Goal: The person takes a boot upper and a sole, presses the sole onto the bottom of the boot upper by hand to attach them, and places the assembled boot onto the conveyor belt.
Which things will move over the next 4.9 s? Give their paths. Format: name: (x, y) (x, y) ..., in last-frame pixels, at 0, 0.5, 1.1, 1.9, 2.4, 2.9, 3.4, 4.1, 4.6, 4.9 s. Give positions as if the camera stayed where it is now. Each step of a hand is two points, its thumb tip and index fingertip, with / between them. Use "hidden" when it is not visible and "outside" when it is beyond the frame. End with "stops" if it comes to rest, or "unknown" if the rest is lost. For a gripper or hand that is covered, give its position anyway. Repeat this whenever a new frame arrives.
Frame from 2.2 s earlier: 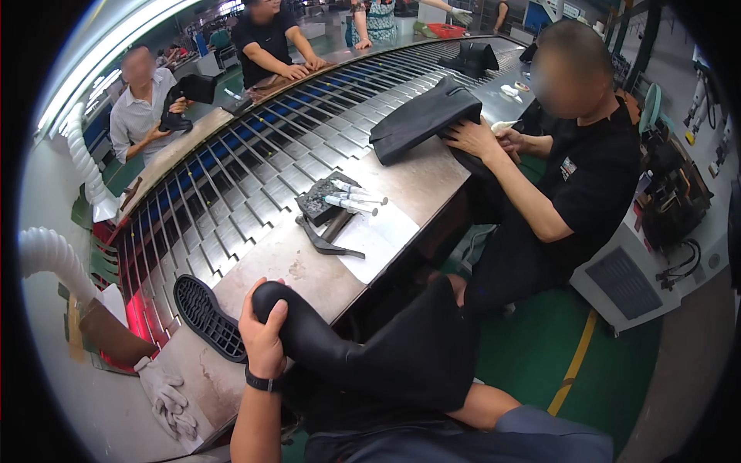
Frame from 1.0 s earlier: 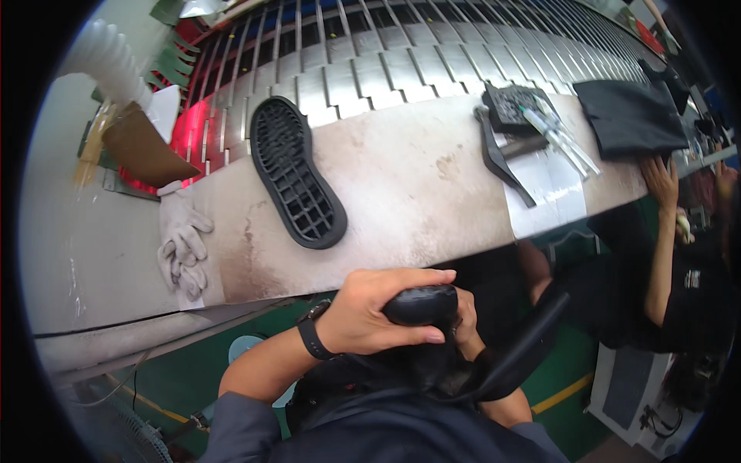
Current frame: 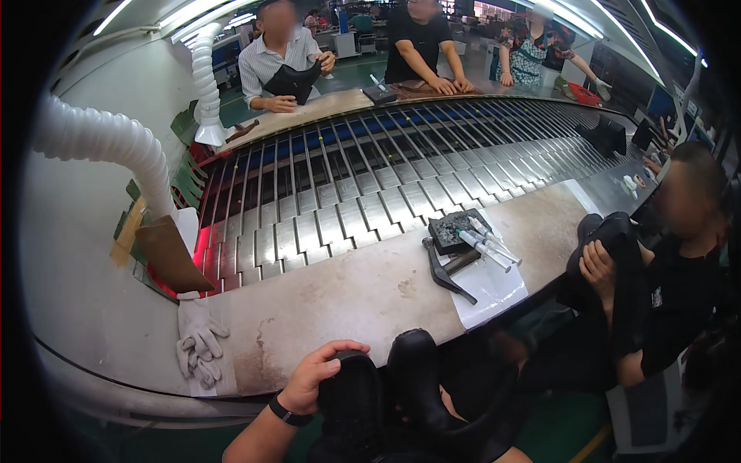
black leather boot upper: (431, 411) (427, 419) (450, 405) (412, 445) (410, 443) (423, 433) (407, 443) (421, 445) (455, 407) (447, 406)
black rubber sole: (351, 411) (354, 415) (324, 388) (340, 364) (342, 363) (333, 366) (320, 362) (320, 362) (337, 372) (311, 353)
left hand: (342, 359)/(362, 342) (312, 351)/(354, 361) (263, 376)/(327, 325) (318, 423)/(368, 336) (325, 419)/(365, 333) (311, 334)/(301, 307) (407, 420)/(352, 350) (428, 408)/(421, 364) (302, 331)/(317, 311) (245, 305)/(264, 282)
right hand: (426, 379)/(401, 388) (424, 388)/(406, 387) (437, 375)/(409, 384) (415, 401)/(385, 410) (415, 406)/(386, 416) (437, 402)/(407, 409) (443, 397)/(421, 397) (450, 395)/(423, 393) (450, 371)/(415, 395) (451, 371)/(405, 394)

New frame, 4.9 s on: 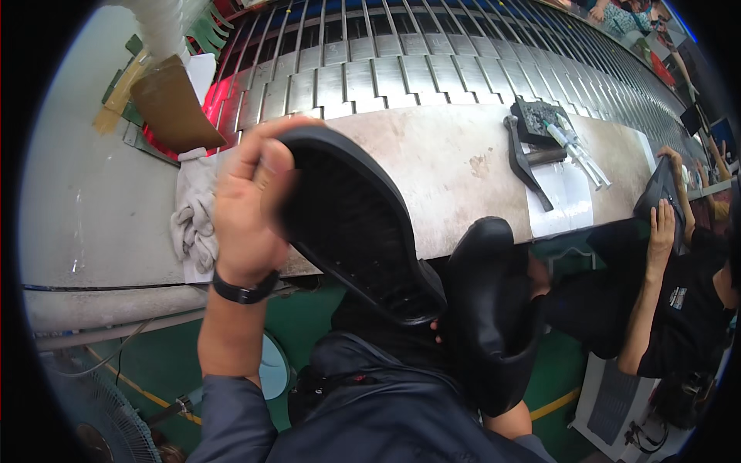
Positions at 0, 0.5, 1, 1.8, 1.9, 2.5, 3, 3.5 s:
black leather boot upper: (492, 324) (492, 325) (488, 298) (451, 327) (450, 331) (454, 331) (478, 342) (426, 360)
black rubber sole: (357, 229) (300, 157) (307, 223) (336, 293) (321, 297) (406, 273) (382, 279) (374, 258)
left hand: (274, 147)/(308, 116) (245, 92)/(223, 60) (316, 251)/(213, 219) (324, 289)/(281, 289) (276, 304)/(224, 297) (424, 247)/(411, 215) (310, 201)/(391, 212) (266, 292)/(404, 194)
right hand: (510, 285)/(446, 297) (489, 306)/(443, 292) (478, 294)/(443, 296) (461, 289)/(433, 286) (469, 289)/(443, 287) (478, 289)/(451, 285) (472, 308)/(446, 303) (427, 325)/(402, 311)

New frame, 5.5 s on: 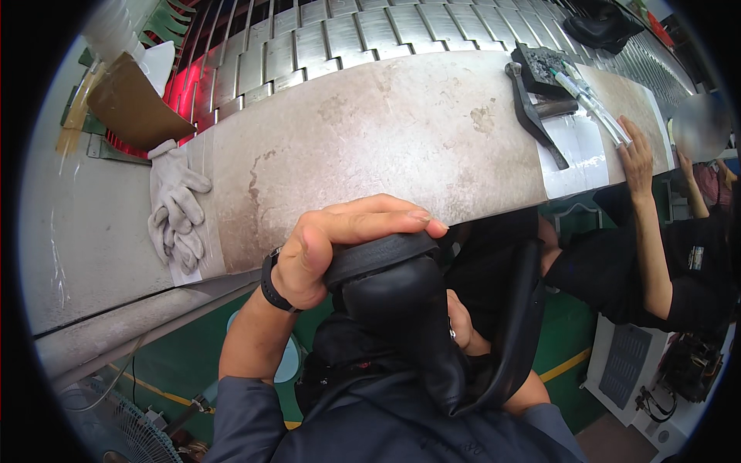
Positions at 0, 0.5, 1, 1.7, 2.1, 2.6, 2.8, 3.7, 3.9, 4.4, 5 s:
black leather boot upper: (428, 347) (429, 345) (444, 332) (441, 321) (442, 321) (436, 318) (437, 321) (427, 318) (421, 320) (421, 328) (479, 319)
black rubber sole: hidden (382, 256) (395, 233) (400, 218) (408, 209) (404, 210) (417, 205) (402, 183) (423, 192) (432, 206) (440, 231)
right hand: (429, 286)/(403, 305) (428, 284)/(399, 297) (433, 279)/(397, 291) (437, 278)/(401, 289) (437, 279)/(400, 288) (435, 282)/(398, 289) (436, 283)/(399, 289) (427, 280)/(388, 282) (425, 286)/(384, 289) (432, 290)/(391, 302) (430, 308)/(402, 328)

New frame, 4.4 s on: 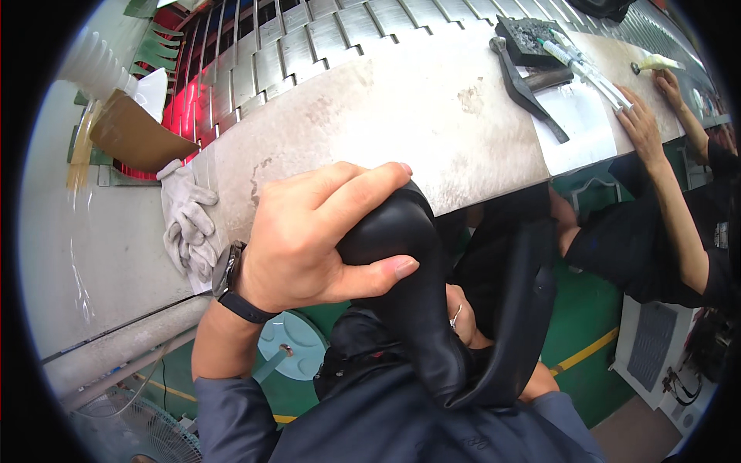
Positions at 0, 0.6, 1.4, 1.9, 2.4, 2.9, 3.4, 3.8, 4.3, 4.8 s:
black leather boot upper: (423, 318) (490, 307) (498, 313) (493, 305) (471, 304) (448, 323) (378, 178) (406, 119) (419, 104) (428, 112)
black rubber sole: (415, 197) (428, 221) (430, 241) (441, 238) (428, 192) (426, 186) (458, 53) (459, 52) (478, 49) (500, 59)
left hand: (401, 256)/(401, 166) (417, 267)/(424, 196) (425, 273)/(419, 220) (397, 188)/(415, 174) (419, 163)/(450, 205) (389, 138)/(448, 128) (461, 121)/outside (447, 121)/(369, 28) (450, 138)/(373, 25) (455, 152)/(370, 36)
right hand: (438, 281)/(398, 295) (439, 298)/(414, 320) (479, 278)/(446, 293) (488, 266)/(449, 275) (480, 259)/(441, 255) (478, 272)/(467, 299) (428, 177)/(481, 131) (467, 36)/outside outside (465, 2)/outside

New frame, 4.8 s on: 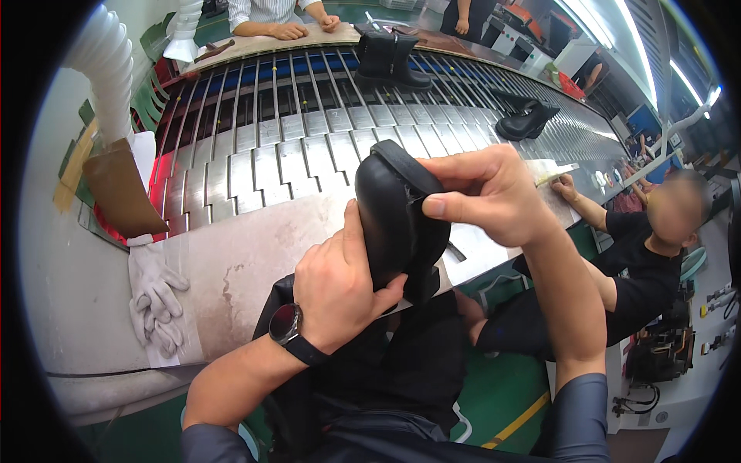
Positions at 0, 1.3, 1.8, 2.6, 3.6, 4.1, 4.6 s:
black leather boot upper: (382, 249) (354, 283) (352, 286) (356, 258) (351, 323) (328, 289) (282, 289)
black rubber sole: (433, 222) (395, 216) (382, 215) (391, 234) (395, 269) (393, 272) (325, 245)
left hand: (395, 274)/(354, 193) (369, 252)/(335, 175) (365, 245)/(328, 181) (373, 268)/(333, 190) (375, 280)/(346, 221) (391, 355)/(368, 276) (244, 246)/(244, 222)
right hand: (424, 200)/(401, 162) (377, 215)/(377, 160) (370, 214)/(378, 166) (309, 109)/(325, 159) (333, 190)/(346, 183) (351, 164)/(340, 190) (387, 245)/(366, 253)

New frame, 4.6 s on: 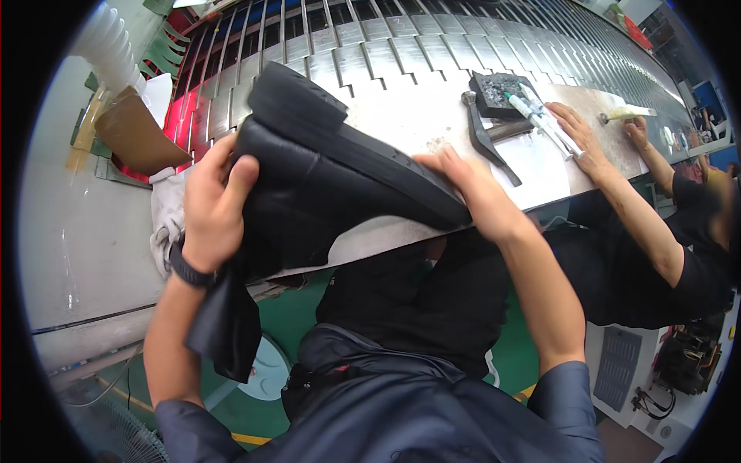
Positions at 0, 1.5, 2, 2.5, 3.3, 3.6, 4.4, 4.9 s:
black leather boot upper: (303, 203) (337, 206) (325, 218) (321, 223) (312, 199) (305, 203) (324, 204) (318, 199)
black rubber sole: (359, 148) (397, 148) (391, 160) (405, 176) (415, 187) (376, 150) (379, 143) (376, 141)
left hand: (253, 152)/(261, 129) (385, 139)/(342, 131) (389, 145)/(343, 132) (387, 148)/(354, 117) (406, 237)/(423, 127) (332, 129)/(309, 74) (358, 107)/(328, 99) (326, 90)/(307, 99)
right hand: (438, 151)/(413, 163) (401, 224)/(398, 166) (411, 234)/(399, 159) (412, 234)/(406, 160) (425, 247)/(436, 162) (403, 230)/(413, 140) (402, 224)/(399, 140) (397, 222)/(409, 146)

